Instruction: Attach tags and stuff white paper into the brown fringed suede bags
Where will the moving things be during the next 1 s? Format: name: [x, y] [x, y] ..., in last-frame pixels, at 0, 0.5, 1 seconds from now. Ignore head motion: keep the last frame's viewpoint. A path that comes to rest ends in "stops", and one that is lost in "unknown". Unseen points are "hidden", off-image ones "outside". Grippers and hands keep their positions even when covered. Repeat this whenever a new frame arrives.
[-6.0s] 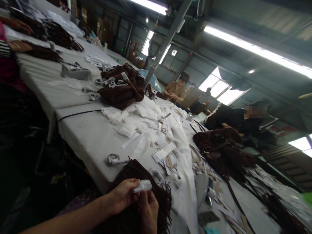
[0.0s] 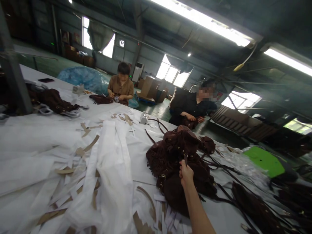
brown fringed suede bag: [179, 177] [178, 210] hidden

